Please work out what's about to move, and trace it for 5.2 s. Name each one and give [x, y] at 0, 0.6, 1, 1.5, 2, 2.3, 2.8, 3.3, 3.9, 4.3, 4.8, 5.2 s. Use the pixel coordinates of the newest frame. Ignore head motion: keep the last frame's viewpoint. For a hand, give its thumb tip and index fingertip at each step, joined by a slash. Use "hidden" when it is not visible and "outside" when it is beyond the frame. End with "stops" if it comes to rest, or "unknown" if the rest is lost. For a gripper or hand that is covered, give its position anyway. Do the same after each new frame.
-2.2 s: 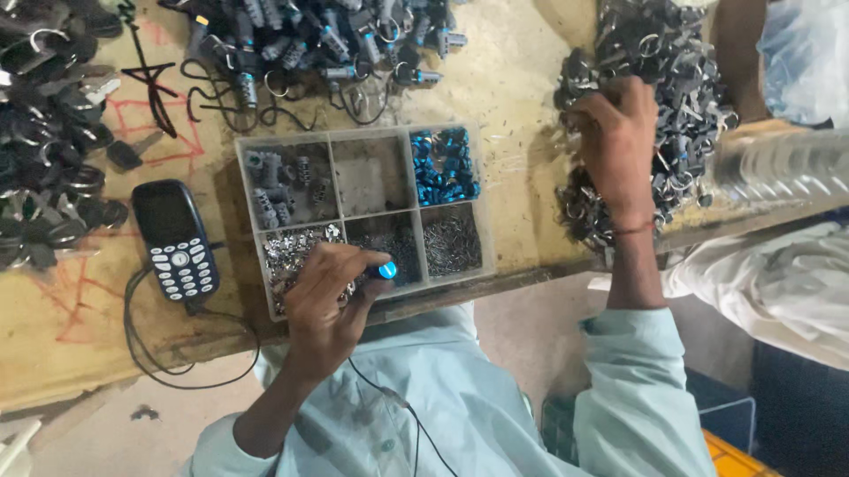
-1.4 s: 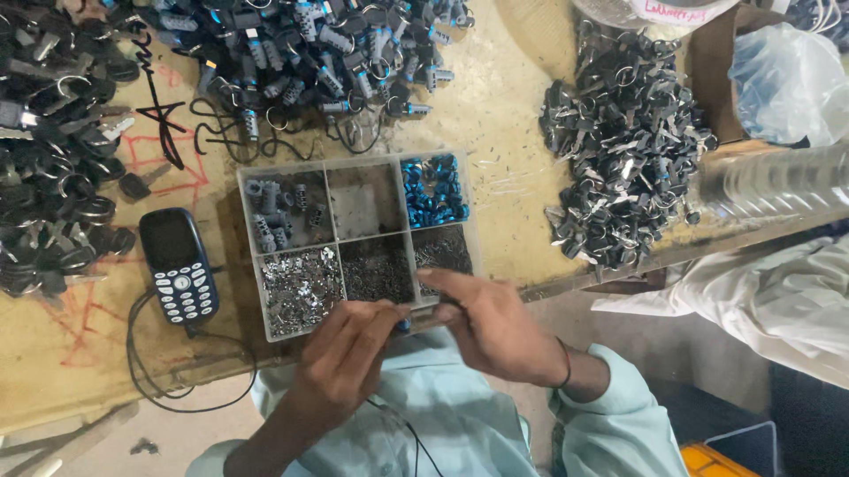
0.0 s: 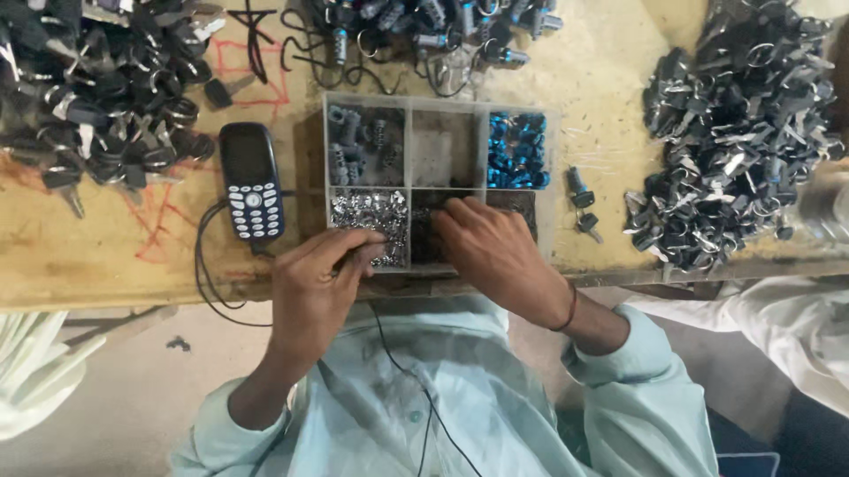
left hand: [379, 249]/[376, 233] [448, 257]/[451, 242] [448, 257]/[453, 239] [447, 258]/[453, 237] [439, 275]/[441, 261] [445, 275]/[447, 259] [439, 258]/[440, 251] [438, 259]/[437, 253] [440, 268]/[439, 259] [454, 292]/[457, 284] [450, 302]/[458, 292] [433, 270]/[439, 263]
right hand: [444, 245]/[446, 230] [476, 253]/[469, 258] [470, 248]/[456, 251] [466, 250]/[455, 255] [459, 264]/[466, 235] [462, 258]/[461, 238] [515, 240]/[526, 231] [509, 241]/[516, 231] [498, 265]/[505, 257] [475, 299]/[483, 292] [474, 293]/[477, 269] [377, 130]/[381, 113]

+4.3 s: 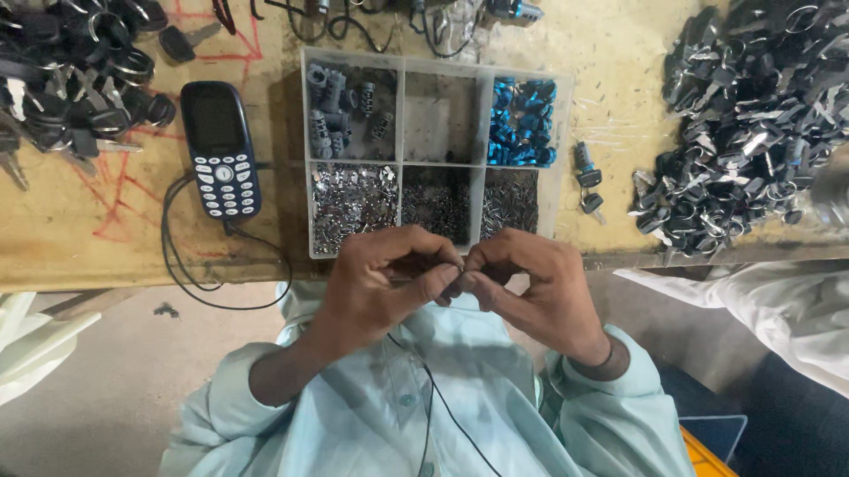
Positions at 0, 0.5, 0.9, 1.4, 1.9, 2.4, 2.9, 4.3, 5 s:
grey lock cylinder with blue cap: [582, 155] [582, 155] [582, 155] [582, 155] [582, 155] [582, 155] hidden [597, 197] [487, 315]
pair of black-headed keys on a ring: [590, 191] [590, 191] [590, 191] [590, 191] [590, 191] [590, 191] hidden [637, 206] [462, 276]
grey lock cylinder: hidden hidden hidden [452, 238] [447, 255] [452, 257] [461, 246] [457, 275] hidden
shiny blue lock cap: hidden hidden hidden hidden hidden hidden [541, 181] [471, 275] hidden
left hand: [448, 274]/[452, 265] [443, 283]/[453, 272] [426, 249]/[433, 242] [442, 253]/[436, 252] [447, 262]/[431, 261] [449, 268]/[452, 245] [448, 265]/[460, 251] [465, 283]/[471, 255] [459, 306]/[451, 287]
right hand: [470, 280]/[479, 273] [470, 275]/[474, 250] [367, 90]/[371, 69] [468, 242]/[456, 219] [490, 267]/[459, 243] [484, 245]/[474, 218] [545, 187]/[552, 167] [626, 220]/[640, 207] [477, 337]/[458, 263]

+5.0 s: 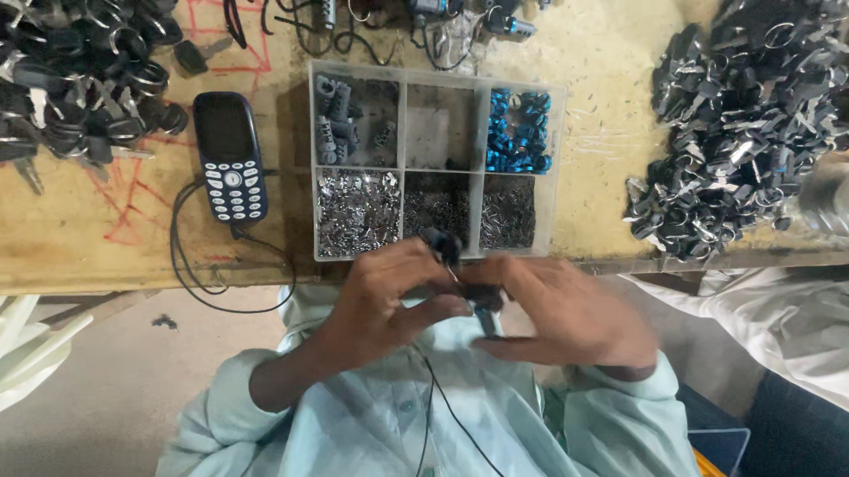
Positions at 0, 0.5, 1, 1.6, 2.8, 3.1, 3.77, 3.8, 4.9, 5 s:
left hand: [459, 311]/[451, 293] [372, 233]/[358, 237] [365, 239]/[366, 225] [369, 238]/[364, 226] [413, 260]/[406, 236] [415, 264]/[414, 250] [425, 257]/[431, 249] [426, 257]/[432, 250] [447, 273]/[453, 264] [444, 273]/[448, 262]
right hand: [477, 341]/[458, 269] [443, 240]/[444, 216] [446, 230]/[441, 203] [448, 225]/[447, 207] [435, 255]/[442, 240] [432, 258]/[422, 221] [512, 241]/[512, 225] [521, 238]/[522, 222] [469, 287]/[476, 276] [469, 283]/[477, 272]

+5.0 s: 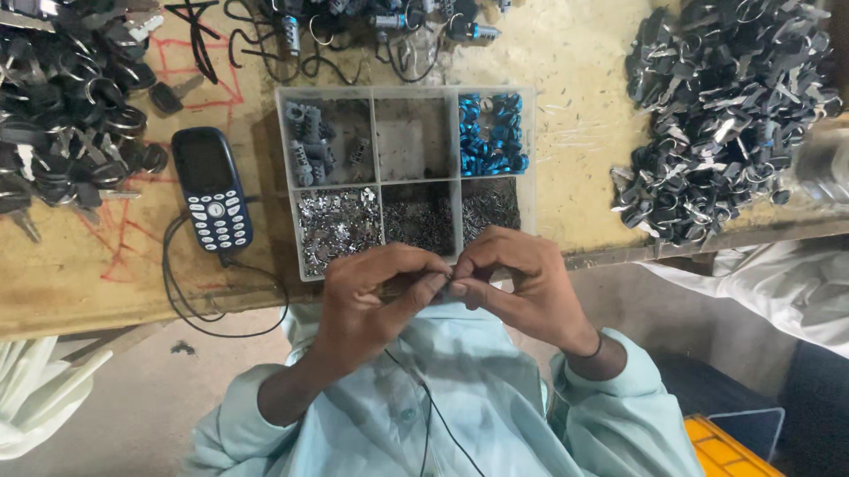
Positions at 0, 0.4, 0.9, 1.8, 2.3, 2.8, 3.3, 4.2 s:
shiny blue lock cap: hidden hidden hidden hidden hidden hidden [477, 244] [447, 276]
left hand: [432, 280]/[436, 268] [440, 287]/[444, 282] [421, 274]/[430, 268] [425, 267]/[419, 266] [428, 266]/[416, 266] [436, 270]/[436, 253] [425, 285]/[449, 257] [424, 309]/[440, 280]
right hand: [458, 288]/[465, 276] [449, 287]/[469, 265] [420, 178]/[417, 162] [455, 253]/[440, 236] [470, 264]/[433, 245] [498, 114]/[497, 105] [490, 254]/[474, 226] [459, 284]/[458, 245]

